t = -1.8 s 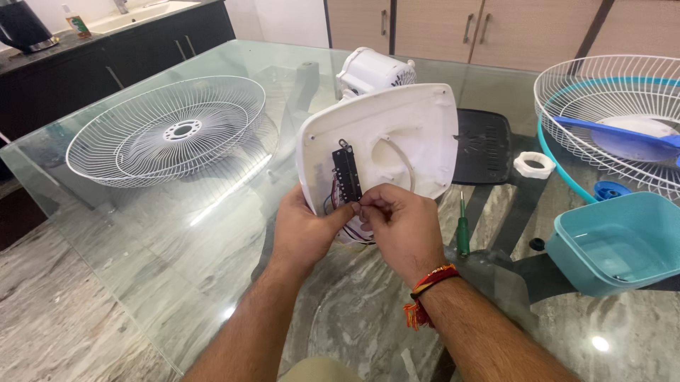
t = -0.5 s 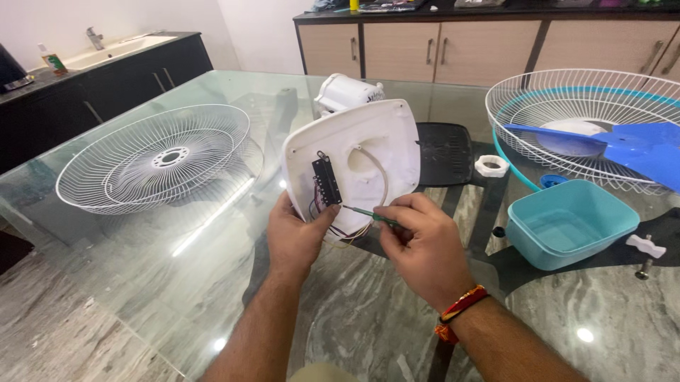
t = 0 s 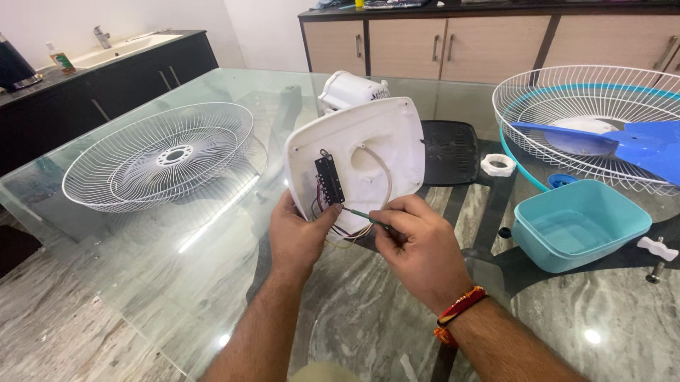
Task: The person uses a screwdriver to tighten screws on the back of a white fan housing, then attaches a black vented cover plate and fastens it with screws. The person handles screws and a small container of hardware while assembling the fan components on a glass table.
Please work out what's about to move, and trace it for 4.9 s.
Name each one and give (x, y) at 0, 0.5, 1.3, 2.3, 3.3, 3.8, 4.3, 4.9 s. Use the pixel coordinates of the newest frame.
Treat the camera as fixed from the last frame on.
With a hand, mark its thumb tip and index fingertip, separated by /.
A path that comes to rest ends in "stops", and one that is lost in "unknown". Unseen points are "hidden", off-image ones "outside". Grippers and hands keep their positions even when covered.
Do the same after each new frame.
green screwdriver: (372, 219) (371, 218) (363, 216) (359, 214) (359, 216) (360, 220) (363, 225) (367, 221)
left hand: (338, 207)/(325, 189) (339, 207)/(325, 191) (339, 206)/(327, 190) (335, 210)/(322, 190) (336, 213)/(320, 193) (336, 212)/(320, 195) (336, 214)/(319, 194) (323, 191)/(320, 187)
right hand: (379, 232)/(372, 216) (378, 232)/(371, 216) (369, 235)/(366, 223) (364, 227)/(367, 217) (363, 216)/(368, 214) (362, 228)/(371, 228) stops

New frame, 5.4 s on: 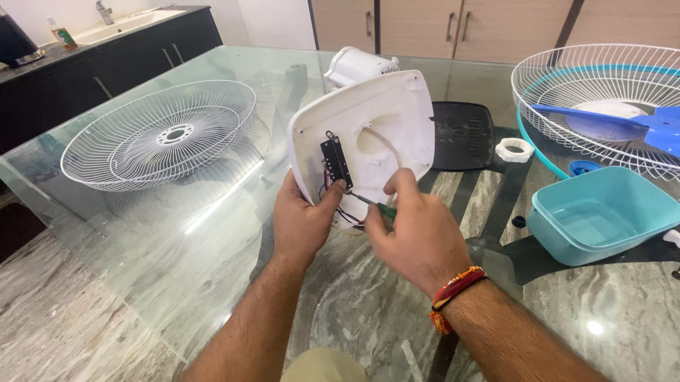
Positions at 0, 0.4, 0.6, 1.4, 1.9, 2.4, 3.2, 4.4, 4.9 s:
right hand: (371, 207)/(390, 199) (373, 205)/(385, 206) (371, 212)/(388, 211) (368, 211)/(388, 192) (372, 213)/(387, 199) (372, 216)/(388, 200) (374, 204)/(384, 216) (369, 216)/(383, 201) (372, 215)/(387, 201)

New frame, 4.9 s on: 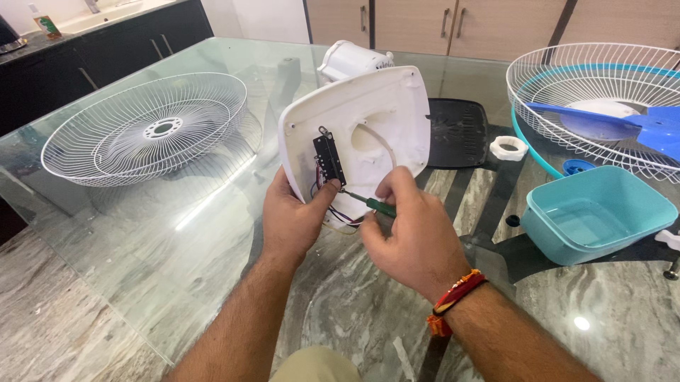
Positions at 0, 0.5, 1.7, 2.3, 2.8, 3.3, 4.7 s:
right hand: (366, 211)/(382, 197) (364, 216)/(382, 205) (370, 208)/(384, 201) (367, 206)/(381, 202) (364, 205)/(376, 205) (369, 211)/(382, 202) (374, 208)/(387, 213)

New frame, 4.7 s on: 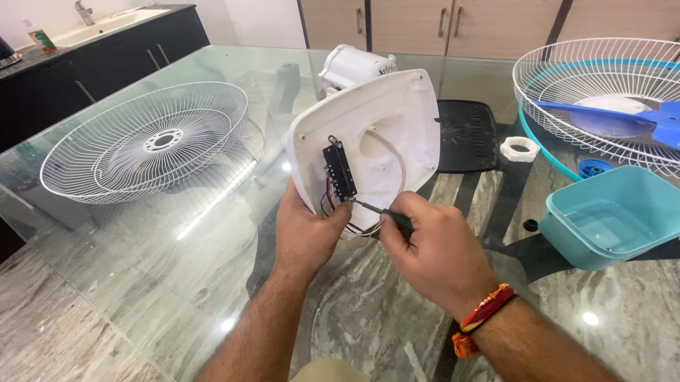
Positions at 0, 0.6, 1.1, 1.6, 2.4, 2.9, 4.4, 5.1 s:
green screwdriver: (385, 213) (412, 194) (398, 212) (389, 216) (377, 218) (387, 216) stops
right hand: (384, 222)/(397, 227) (424, 198)/(419, 209) (400, 217)/(399, 220) (384, 224)/(390, 219) (374, 225)/(396, 232) (387, 225)/(400, 223) (389, 228)/(394, 216) (382, 216)/(396, 226)

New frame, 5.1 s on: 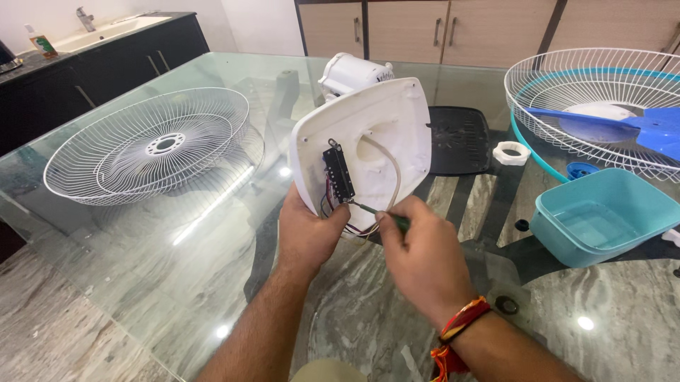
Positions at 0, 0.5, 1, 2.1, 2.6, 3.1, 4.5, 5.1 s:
white fan base housing: (360, 144) (361, 145) (358, 145) (358, 144) (356, 146) (361, 148) (323, 154) (318, 160)
green screwdriver: (380, 214) (382, 218) (383, 214) (386, 208) (383, 214) (410, 193) hidden (459, 219)
black vented cover plate: (459, 139) (459, 139) (459, 139) (459, 139) (459, 139) (459, 139) (448, 131) (428, 104)
left hand: (343, 207)/(330, 180) (342, 208)/(329, 181) (343, 208)/(329, 177) (343, 210)/(326, 177) (347, 210)/(329, 178) (351, 207)/(329, 183) (294, 197)/(275, 176) (282, 202)/(276, 181)
right hand: (378, 216)/(391, 226) (379, 219)/(386, 229) (381, 222)/(388, 222) (391, 201)/(389, 221) (385, 224)/(389, 222) (427, 193)/(418, 209) (432, 176)/(431, 174) (451, 111)/(462, 99)

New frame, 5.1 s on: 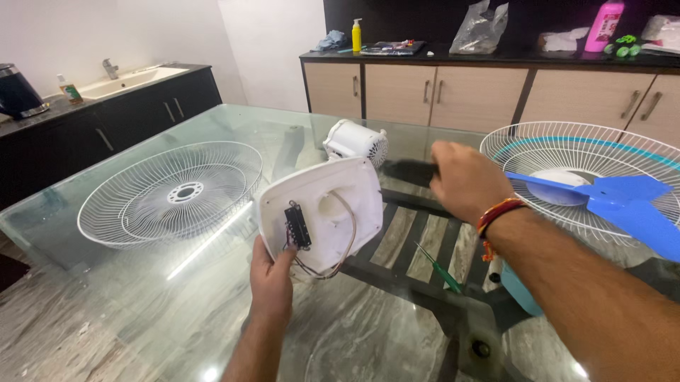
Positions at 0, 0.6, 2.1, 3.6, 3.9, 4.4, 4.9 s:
white fan base housing: (322, 212) (320, 209) (304, 220) (296, 194) (294, 190) (298, 194) (287, 203)
black vented cover plate: (414, 172) (432, 194) (356, 207) (363, 206) (361, 210) (368, 222) (365, 209)
left hand: (290, 249)/(285, 229) (334, 280)/(249, 213) (282, 248)/(291, 233) (276, 250)/(271, 213) (276, 247)/(277, 219) (278, 248)/(277, 224) (280, 252)/(277, 222)
right hand: (434, 177)/(442, 168) (475, 178)/(487, 165) (400, 197)/(395, 187) (419, 225)/(419, 208) (423, 225)/(418, 208) (426, 222)/(423, 205) (424, 224)/(424, 205)

